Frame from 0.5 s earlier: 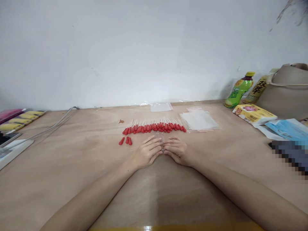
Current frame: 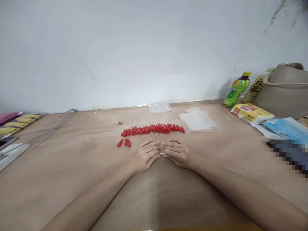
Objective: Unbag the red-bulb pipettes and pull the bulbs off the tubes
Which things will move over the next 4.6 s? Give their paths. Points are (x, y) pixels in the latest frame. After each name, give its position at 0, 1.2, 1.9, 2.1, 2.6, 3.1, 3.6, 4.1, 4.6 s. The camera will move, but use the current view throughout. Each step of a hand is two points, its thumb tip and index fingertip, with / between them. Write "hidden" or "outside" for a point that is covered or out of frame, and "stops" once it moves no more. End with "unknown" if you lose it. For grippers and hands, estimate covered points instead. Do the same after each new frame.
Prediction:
red rubber pipette bulb: (157, 155) (118, 135) hidden hidden hidden (122, 143) stops
clear glass pipette tube: (163, 155) (169, 141) (163, 144) (163, 144) (163, 144) hidden hidden hidden hidden
red rubber pipette bulb: hidden hidden hidden (132, 132) (135, 130) (153, 147) (156, 150) (158, 151) (157, 156)
clear glass pipette tube: hidden hidden hidden hidden (137, 122) (165, 145) (165, 149) (164, 150) (164, 155)
left hand: (158, 156)/(162, 154) (122, 136)/(122, 134) (131, 133)/(127, 132) (136, 135)/(134, 132) (138, 129)/(136, 131) (151, 150)/(151, 147) (160, 153)/(161, 146) (161, 153)/(162, 150) (159, 156)/(161, 156)
right hand: (166, 155)/(162, 154) (174, 141)/(170, 140) (162, 151)/(164, 144) (162, 151)/(163, 143) (165, 147)/(166, 140) (168, 150)/(165, 138) (166, 151)/(164, 149) (165, 153)/(161, 151) (167, 157)/(162, 155)

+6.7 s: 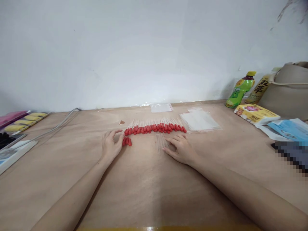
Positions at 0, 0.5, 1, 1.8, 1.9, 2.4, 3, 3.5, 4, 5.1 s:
red rubber pipette bulb: hidden hidden (143, 125) (154, 148) (155, 150) (157, 152) (158, 154) (156, 155) (154, 156) (117, 139)
clear glass pipette tube: hidden hidden (147, 118) (164, 149) (164, 150) (165, 152) (164, 154) (164, 155) (163, 156) (166, 143)
left hand: (124, 134)/(122, 132) (153, 129)/(145, 127) (143, 127)/(140, 129) (154, 151)/(154, 144) (158, 154)/(159, 144) (161, 154)/(163, 151) (159, 155)/(162, 154) (157, 157)/(160, 157) (153, 155)/(156, 155) (122, 136)/(120, 139)
right hand: (165, 149)/(165, 141) (170, 141)/(168, 137) (171, 141)/(169, 133) (166, 152)/(163, 149) (165, 152)/(162, 149) (165, 153)/(160, 150) (166, 157)/(161, 154) (168, 157)/(162, 154) (173, 156)/(166, 153) (169, 145)/(168, 144)

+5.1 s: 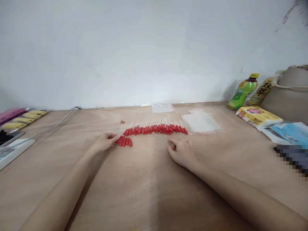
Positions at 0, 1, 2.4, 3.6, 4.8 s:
red rubber pipette bulb: hidden (144, 131) (154, 152) (155, 155) (115, 130)
clear glass pipette tube: hidden (146, 123) (164, 151) (163, 155) (169, 143)
left hand: (122, 136)/(120, 139) (148, 131)/(146, 129) (153, 157)/(157, 146) (156, 156)/(159, 155) (118, 131)/(118, 129)
right hand: (170, 146)/(169, 145) (165, 150)/(164, 143) (167, 152)/(164, 149) (167, 157)/(162, 154) (173, 143)/(169, 141)

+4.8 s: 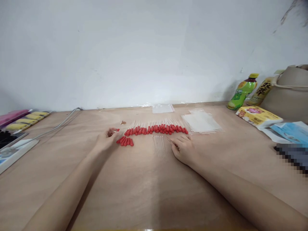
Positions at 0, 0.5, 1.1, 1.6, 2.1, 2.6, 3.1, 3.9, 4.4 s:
red rubber pipette bulb: (116, 130) (117, 138) hidden hidden (118, 139) (118, 139) (118, 139) (118, 139) hidden
clear glass pipette tube: (170, 142) (164, 147) (164, 146) hidden hidden hidden hidden hidden hidden
red rubber pipette bulb: (128, 133) (128, 133) (128, 132) (125, 124) (159, 150) (161, 151) (160, 154) (148, 143) (118, 134)
clear glass pipette tube: hidden hidden hidden (130, 116) (169, 149) (166, 151) (166, 153) (169, 143) (170, 143)
left hand: (120, 132)/(119, 130) (120, 133)/(121, 136) (131, 131)/(126, 132) (127, 125)/(124, 128) (158, 152)/(157, 150) (164, 154)/(165, 149) (162, 156)/(164, 154) (148, 144)/(149, 142) (124, 136)/(120, 134)
right hand: (174, 143)/(170, 141) (165, 148)/(166, 144) (165, 150)/(164, 143) (169, 146)/(167, 136) (168, 151)/(166, 144) (167, 152)/(164, 151) (169, 155)/(164, 153) (174, 146)/(170, 141) (173, 143)/(169, 141)

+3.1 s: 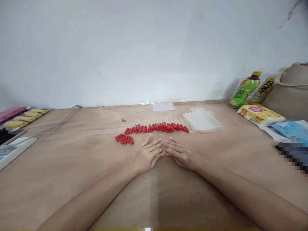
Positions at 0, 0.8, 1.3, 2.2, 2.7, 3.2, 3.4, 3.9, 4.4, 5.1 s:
red rubber pipette bulb: (160, 152) (148, 142) (117, 132) (119, 137) hidden hidden hidden hidden hidden hidden
clear glass pipette tube: (167, 152) (169, 142) (171, 142) (165, 145) hidden hidden hidden hidden hidden hidden
red rubber pipette bulb: hidden (127, 131) (127, 131) (125, 132) (145, 141) (154, 149) (155, 151) (157, 151) (156, 154) (117, 127)
clear glass pipette tube: hidden hidden hidden hidden (156, 140) (163, 149) (163, 150) (164, 150) (164, 153) (172, 139)
left hand: (162, 154)/(164, 152) (148, 142)/(150, 140) (124, 134)/(120, 132) (130, 129)/(126, 132) (146, 141)/(144, 141) (156, 153)/(156, 148) (158, 153)/(160, 148) (160, 153)/(161, 150) (158, 154)/(159, 154) (121, 129)/(119, 126)
right hand: (170, 154)/(164, 151) (174, 145)/(170, 140) (174, 142)/(170, 140) (167, 147)/(168, 141) (168, 146)/(172, 126) (166, 150)/(163, 147) (166, 151)/(163, 147) (166, 153)/(161, 149) (170, 155)/(163, 151) (177, 141)/(171, 137)

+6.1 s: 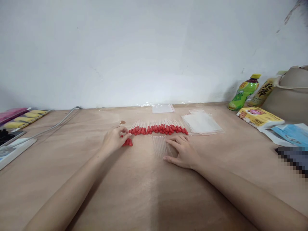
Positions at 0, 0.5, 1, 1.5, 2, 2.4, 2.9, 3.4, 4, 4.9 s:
red rubber pipette bulb: (131, 132) (132, 131) (132, 129) (152, 145) (155, 151) (157, 152) (158, 155) (157, 156) (155, 158) (112, 131)
clear glass pipette tube: hidden (136, 125) (136, 123) (162, 138) (165, 150) (164, 152) (165, 155) (164, 157) (164, 158) (171, 142)
left hand: (131, 133)/(127, 134) (136, 129)/(132, 132) (133, 128)/(130, 131) (149, 145)/(149, 146) (158, 156)/(159, 145) (159, 156)/(161, 151) (160, 157)/(161, 154) (160, 159)/(160, 158) (157, 160)/(158, 160) (118, 130)/(118, 133)
right hand: (165, 158)/(166, 142) (167, 163)/(167, 142) (165, 159)/(166, 143) (169, 151)/(172, 132) (168, 152)/(166, 149) (166, 154)/(162, 151) (167, 157)/(163, 156) (167, 159)/(164, 157) (170, 160)/(165, 158) (175, 143)/(171, 140)

